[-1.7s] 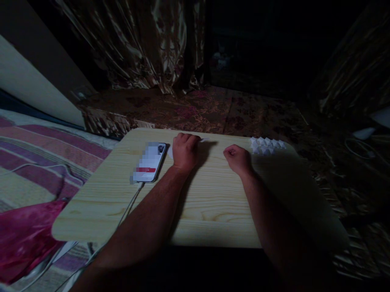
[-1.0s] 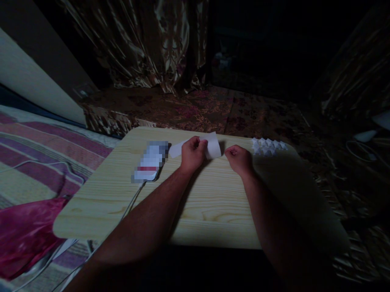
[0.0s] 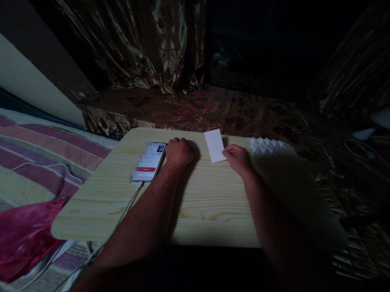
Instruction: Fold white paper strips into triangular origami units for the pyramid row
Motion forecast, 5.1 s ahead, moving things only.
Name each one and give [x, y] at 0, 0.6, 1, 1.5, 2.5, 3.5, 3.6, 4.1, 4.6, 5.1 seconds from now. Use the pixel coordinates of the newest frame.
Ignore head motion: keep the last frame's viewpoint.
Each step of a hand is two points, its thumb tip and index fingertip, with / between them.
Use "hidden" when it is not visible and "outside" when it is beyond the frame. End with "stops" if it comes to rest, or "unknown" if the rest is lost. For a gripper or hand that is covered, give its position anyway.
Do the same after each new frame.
left hand: [192, 150]/[185, 145] [191, 148]/[183, 141] [188, 145]/[181, 136] [207, 138]/[207, 141] [208, 141]/[209, 133] [209, 137]/[209, 134] [209, 137]/[208, 134] [211, 139]/[210, 135] [209, 140]/[209, 137] [209, 139]/[206, 135]
right hand: [224, 151]/[224, 153] [224, 151]/[224, 153] [224, 151]/[224, 153] [223, 151]/[224, 153] [220, 142]/[221, 144] [220, 143]/[220, 144] [220, 143]/[220, 143] [219, 144]/[217, 143] [220, 143]/[216, 138] [217, 145]/[215, 139]

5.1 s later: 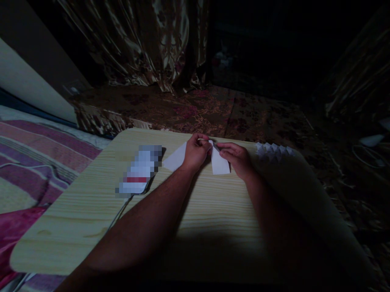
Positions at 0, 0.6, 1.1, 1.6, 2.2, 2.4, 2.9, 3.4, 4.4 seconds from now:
left hand: [212, 144]/[208, 139] [216, 141]/[212, 150] [218, 145]/[215, 150] [219, 145]/[218, 148] [219, 152]/[218, 138] [220, 150]/[219, 142] [220, 149]/[220, 145] stops

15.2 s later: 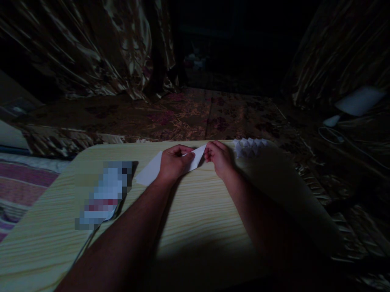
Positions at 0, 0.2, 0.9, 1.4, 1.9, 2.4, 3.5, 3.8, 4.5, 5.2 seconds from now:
white paper strip: [196, 157] [195, 158] [195, 157] [194, 156] [192, 155] [190, 155] [190, 167] stops
left hand: [195, 155]/[193, 152] [194, 154]/[192, 151] [193, 153]/[192, 151] [193, 152]/[191, 150] [190, 150]/[188, 148] [189, 149]/[185, 148] [194, 155]/[194, 153] [192, 153]/[191, 154] [194, 153]/[191, 156] [190, 151]/[188, 155]
right hand: [208, 144]/[207, 148] [199, 149]/[203, 154] [197, 152]/[201, 159] [195, 154]/[199, 161] [194, 157]/[197, 161] [195, 156]/[198, 160] [195, 160]/[197, 163] [196, 160]/[196, 163] [197, 159]/[198, 161] [199, 158]/[199, 161]

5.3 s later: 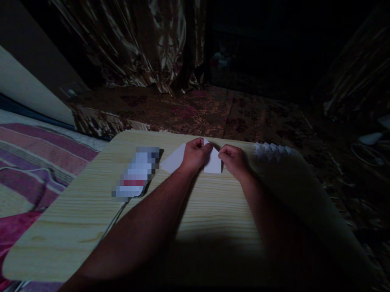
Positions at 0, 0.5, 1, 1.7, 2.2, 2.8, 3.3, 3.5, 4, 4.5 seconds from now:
left hand: [213, 145]/[210, 148] [212, 145]/[209, 148] [217, 150]/[215, 151] [214, 148]/[212, 149] [216, 147]/[214, 144] [218, 152]/[218, 145] [216, 151]/[218, 147] stops
right hand: [221, 155]/[220, 157] [221, 151]/[220, 151] [218, 154]/[218, 155] [218, 157]/[218, 158] [222, 151]/[224, 153] [221, 149]/[223, 152] [220, 150]/[223, 153] [220, 150]/[222, 150] [221, 152]/[221, 150] [222, 150]/[224, 147]

